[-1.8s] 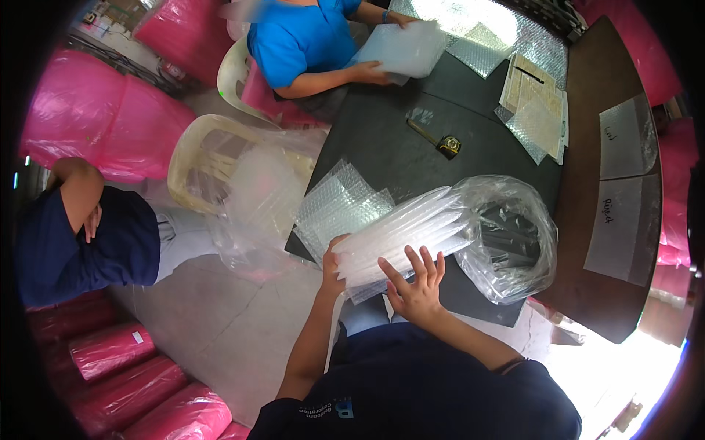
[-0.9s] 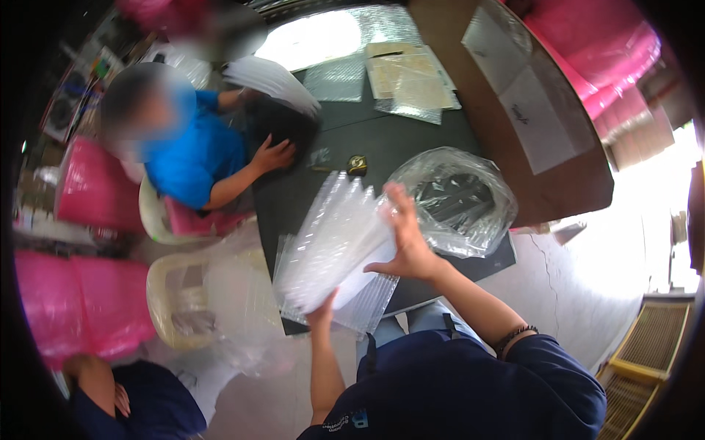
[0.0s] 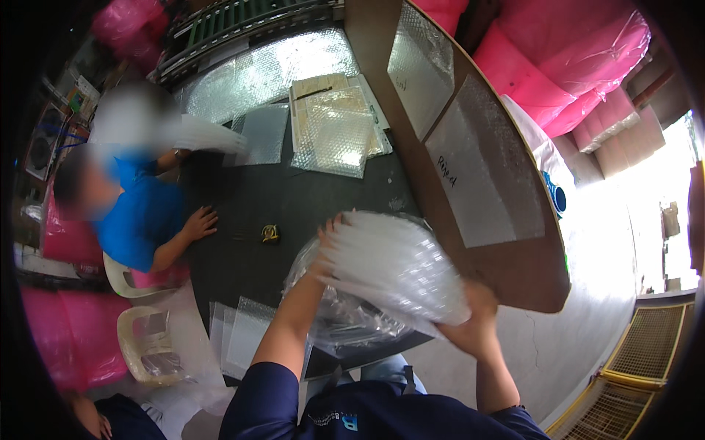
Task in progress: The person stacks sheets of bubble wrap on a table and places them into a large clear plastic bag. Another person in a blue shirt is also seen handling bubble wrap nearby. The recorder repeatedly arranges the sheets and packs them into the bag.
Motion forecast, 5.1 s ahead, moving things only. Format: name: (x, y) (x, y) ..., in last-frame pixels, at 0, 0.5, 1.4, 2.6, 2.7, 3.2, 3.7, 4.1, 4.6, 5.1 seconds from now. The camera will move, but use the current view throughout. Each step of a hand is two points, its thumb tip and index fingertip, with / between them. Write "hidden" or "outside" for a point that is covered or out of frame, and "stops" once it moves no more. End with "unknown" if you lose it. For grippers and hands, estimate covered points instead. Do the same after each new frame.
stack of bubble wrap sheets: (394, 267) (385, 257) (393, 235) (418, 238) (414, 239) (426, 238) (397, 260) stops
large clear plastic bag: (347, 302) (364, 283) (350, 277) (364, 283) stops
loose pile of bubble wrap sheets: (245, 335) (245, 335) (245, 335) (245, 335) (245, 335) (245, 335) (260, 321) (271, 311) stops
left hand: (357, 230)/(348, 220) (352, 230)/(346, 225) (392, 323)/(391, 321) (314, 216)/(316, 211) (290, 253)/(284, 251) (284, 297)/(264, 292) (273, 340)/(257, 345) (186, 353)/(202, 349) (185, 343)/(202, 342) (191, 371)/(194, 360)
right hand: (438, 317)/(452, 285) (406, 289)/(419, 267) (402, 244)/(425, 233) (426, 255)/(449, 224) (422, 257)/(444, 225) (441, 249)/(463, 211) (286, 362)/(272, 322) (302, 357)/(297, 316) stops

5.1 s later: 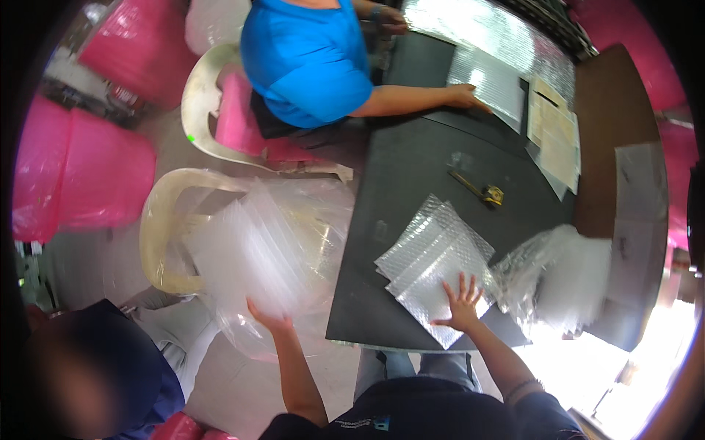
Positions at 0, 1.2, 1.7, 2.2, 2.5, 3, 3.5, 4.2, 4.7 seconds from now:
stack of bubble wrap sheets: (575, 283) (565, 264) stops
stack of bubble wrap sheets: (251, 255) (411, 289) (415, 296) (419, 288) (412, 299) (420, 301) (417, 304) (404, 305) (403, 310)
loose pile of bubble wrap sheets: (436, 267) (464, 231) stops
left hand: (249, 297)/(257, 282) (386, 321)/(351, 299) (392, 325)/(369, 312) (391, 327)/(369, 311) (393, 328)/(351, 313) (392, 324)/(372, 302) (393, 323)/(347, 307) (379, 326)/(346, 302) (376, 329)/(345, 304)
right hand: (431, 326)/(444, 284) (576, 292)/(588, 274) (465, 294)/(474, 294) (404, 359)/(398, 345) (473, 284)/(476, 277) (451, 296)/(466, 290) (492, 270)/(489, 265) (454, 276)/(461, 264) (462, 276)/(468, 266)

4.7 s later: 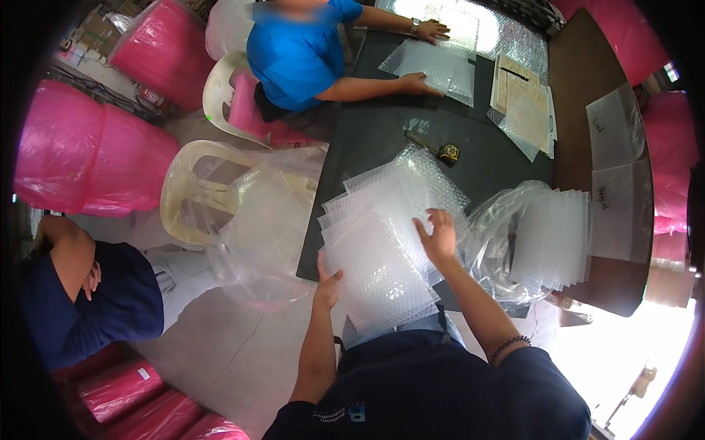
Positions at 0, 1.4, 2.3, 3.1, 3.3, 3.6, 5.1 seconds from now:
stack of bubble wrap sheets: (377, 264) (372, 263) (380, 252) (387, 255) (386, 258) (398, 257) (369, 274)
left hand: (344, 272)/(324, 252) (339, 265)/(336, 250) (346, 253)/(331, 244) (341, 249)/(329, 242) (355, 259)/(336, 244) (365, 275)/(358, 261) (340, 299)/(331, 276)
right hand: (419, 220)/(426, 212) (471, 215)/(473, 202) (347, 321)/(348, 304) (384, 293)/(400, 274) (406, 246)/(423, 217) (438, 250)/(449, 230) (415, 232)/(413, 228)

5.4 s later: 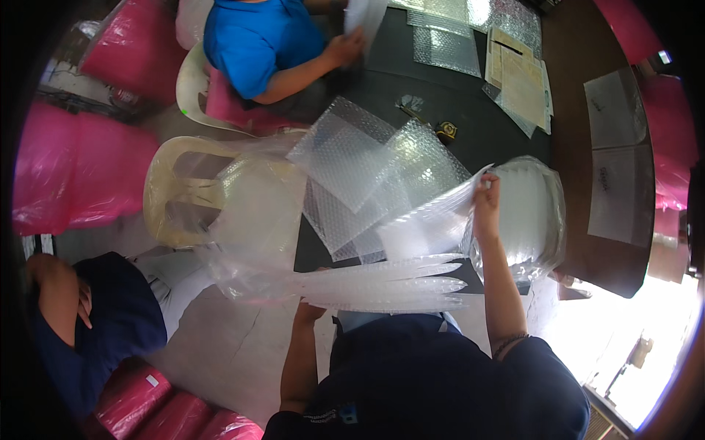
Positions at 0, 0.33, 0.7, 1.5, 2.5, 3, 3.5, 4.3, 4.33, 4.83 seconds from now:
stack of bubble wrap sheets: (380, 284) (378, 257) (367, 235) (386, 255) (389, 259) (389, 257) (361, 256) (374, 265) (373, 264) (370, 249)
bubble wrap sheet: (344, 152) (344, 152) (344, 152) (335, 139) (344, 186) stops
left hand: (342, 293)/(338, 276) (349, 281)/(337, 255) (343, 248)/(331, 233) (365, 253)/(350, 238) (368, 251)/(355, 236) (362, 256)/(355, 240) (336, 259)/(327, 242) (339, 265)/(339, 245) (339, 264)/(338, 244) (315, 255)/(316, 248)
right hand: (477, 186)/(479, 180) (572, 184)/(566, 185) (490, 163)/(486, 182) (372, 150)/(388, 135) (366, 204)/(374, 192) (510, 147)/(514, 141) (386, 247)/(402, 242) (429, 191)/(438, 194) (446, 190)/(452, 192) (356, 261)/(373, 237)

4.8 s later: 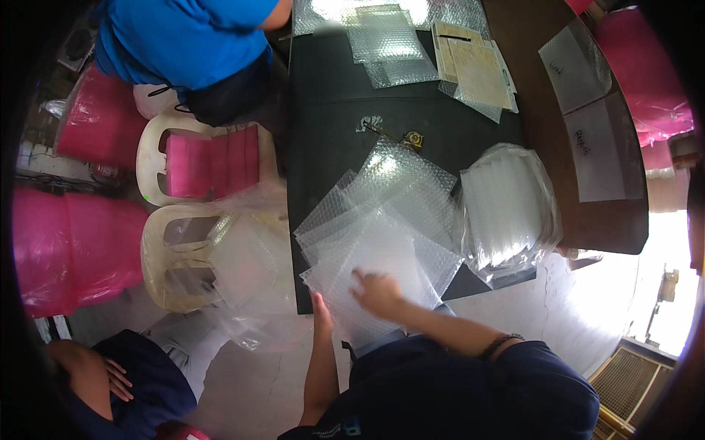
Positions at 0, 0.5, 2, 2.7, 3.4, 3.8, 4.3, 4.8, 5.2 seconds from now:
large clear plastic bag: (508, 214) (508, 214) (508, 214) (508, 214) (508, 214) (508, 214) (491, 212) (494, 217) (484, 220)
stack of bubble wrap sheets: (369, 275) (374, 284) (377, 247) (387, 257) (383, 215) (545, 208) (551, 200) (534, 185) (519, 191)
left hand: (317, 292)/(318, 284) (361, 322)/(337, 300) (342, 287)/(342, 270) (358, 287)/(351, 266) (309, 271)/(321, 236) (503, 215)/(503, 206) (491, 194)/(480, 168) (511, 258)/(506, 248) (453, 220)/(449, 216)
right hand: (355, 291)/(367, 265) (407, 275)/(426, 239) (386, 296)/(377, 273) (384, 288)/(362, 266) (481, 237)/(497, 220) (604, 223)/(585, 201) (562, 226)/(569, 189) (539, 206)/(551, 167) (492, 219)/(482, 204)

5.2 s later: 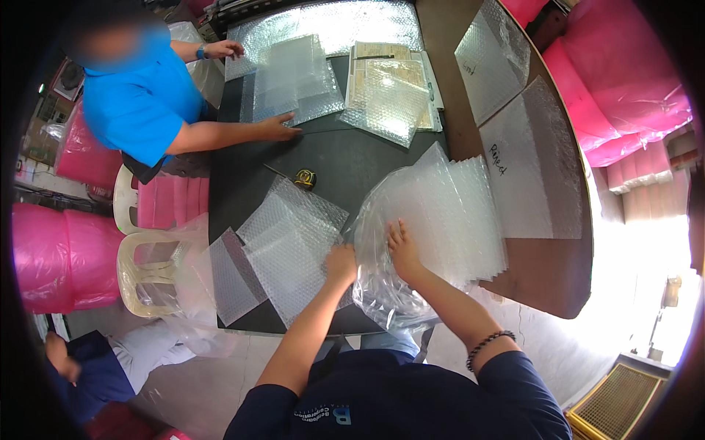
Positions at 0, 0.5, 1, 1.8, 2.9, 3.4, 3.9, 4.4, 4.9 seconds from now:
stack of bubble wrap sheets: (435, 220) (448, 216) (446, 217) (462, 230) stops
loose pile of bubble wrap sheets: (292, 244) (292, 244) (292, 244) (271, 237) (221, 240) (176, 235) (176, 235) (243, 224) (190, 280)
bubble wrap sheet: (236, 277) (236, 277) (236, 277) (238, 278) (244, 290) (249, 293) (254, 292) (257, 284) (258, 263)
left hand: (352, 254)/(350, 249) (339, 245)/(337, 244) (459, 189)/(443, 147) (235, 289)/(216, 287) (239, 301)/(224, 289) (241, 300)/(227, 288) (228, 292)/(232, 283) (245, 297)/(235, 281) (256, 292)/(248, 276)
right hand: (399, 252)/(389, 236) (407, 252)/(406, 232) (433, 272)/(462, 237) (287, 277)/(273, 252) (311, 262)/(309, 230) (264, 263)/(279, 239) (286, 258)/(289, 251) (337, 242)/(340, 245) (267, 323)/(279, 309)

